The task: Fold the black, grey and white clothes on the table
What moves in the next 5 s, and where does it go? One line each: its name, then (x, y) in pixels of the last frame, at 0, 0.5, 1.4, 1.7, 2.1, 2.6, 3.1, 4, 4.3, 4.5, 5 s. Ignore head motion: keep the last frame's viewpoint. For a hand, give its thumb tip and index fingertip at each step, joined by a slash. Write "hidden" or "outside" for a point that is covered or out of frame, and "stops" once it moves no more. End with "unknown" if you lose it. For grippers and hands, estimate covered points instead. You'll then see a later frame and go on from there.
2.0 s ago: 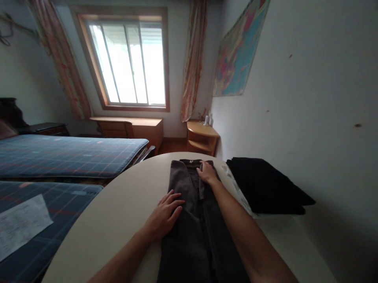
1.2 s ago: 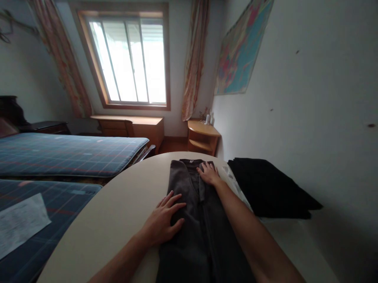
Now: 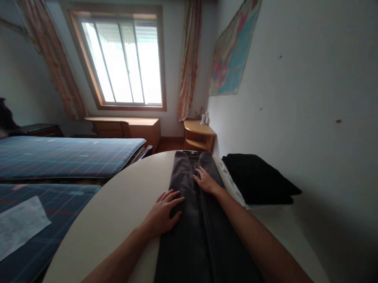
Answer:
dark grey garment: (197, 214) (199, 220) (198, 224) (197, 223) (196, 220) (198, 225) (198, 223) (199, 225) (203, 236) (207, 228) (197, 203)
left hand: (178, 213)/(185, 198) (201, 267)/(218, 260) outside outside outside/(223, 269) outside outside outside outside (164, 232)/(182, 226) (179, 195)/(183, 186)
right hand: (193, 176)/(196, 170) (205, 198)/(201, 198) (201, 214)/(202, 198) (196, 208)/(199, 192) (195, 200)/(197, 188) outside/(207, 268) outside unknown

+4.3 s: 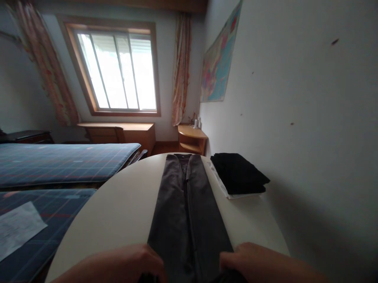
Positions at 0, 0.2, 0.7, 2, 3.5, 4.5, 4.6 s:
dark grey garment: (188, 214) (191, 206) (186, 194) (187, 225) (187, 203) (184, 198) (183, 195)
left hand: outside (157, 210)/(171, 206) (171, 188)/(175, 181) (168, 226)/(172, 216) (168, 166)/(169, 162) (165, 186)/(166, 180) (162, 185)/(164, 182)
right hand: (242, 277)/(232, 280) (226, 214)/(220, 214) (198, 192)/(194, 182) (205, 218)/(203, 211) (198, 165)/(194, 161) (179, 197)/(182, 187) (179, 192)/(182, 184)

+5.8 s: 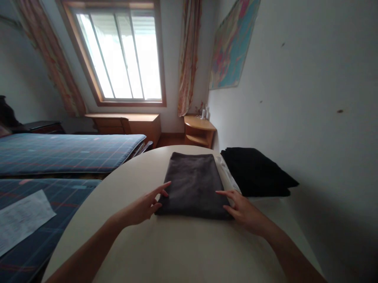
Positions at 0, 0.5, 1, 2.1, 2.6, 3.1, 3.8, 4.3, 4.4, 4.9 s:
dark grey garment: (194, 186) (193, 185) (192, 218) (195, 228) (195, 226) (194, 223) (197, 235) (196, 239) (197, 240) (195, 237)
left hand: (159, 205)/(169, 184) (168, 217)/(180, 209) (162, 279)/(170, 269) (174, 193)/(176, 185) (170, 185)/(171, 177) (170, 175)/(171, 170) (157, 208)/(160, 201) (152, 265)/(156, 255) (168, 246)/(161, 248) (191, 233)/(194, 205)
right hand: (225, 205)/(216, 193) (207, 220)/(197, 205) (216, 280)/(202, 275) (204, 195)/(203, 184) (214, 185)/(214, 172) (218, 176)/(214, 171) (238, 212)/(237, 206) (248, 267)/(240, 259) (229, 247)/(234, 248) (190, 229)/(191, 204)

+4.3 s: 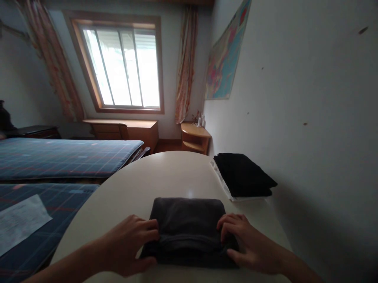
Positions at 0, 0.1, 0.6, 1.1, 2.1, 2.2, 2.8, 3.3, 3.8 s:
dark grey garment: (189, 231) (189, 231) (188, 232) (188, 231) (201, 230) (207, 219) (244, 151) (245, 168) (251, 168)
left hand: (150, 254)/(153, 246) (164, 237)/(158, 239) (184, 229)/(188, 203) (182, 223)/(178, 200) (168, 203)/(172, 193) (167, 200)/(167, 186) (171, 208)/(169, 192) (171, 208)/(170, 196) (171, 210)/(171, 198)
right hand: (231, 253)/(225, 246) (216, 236)/(220, 237) (184, 224)/(185, 203) (191, 222)/(197, 201) (191, 204)/(191, 202) (197, 192)/(197, 189) (238, 128)/(242, 131) (237, 149)/(244, 145) (221, 160)/(226, 155)

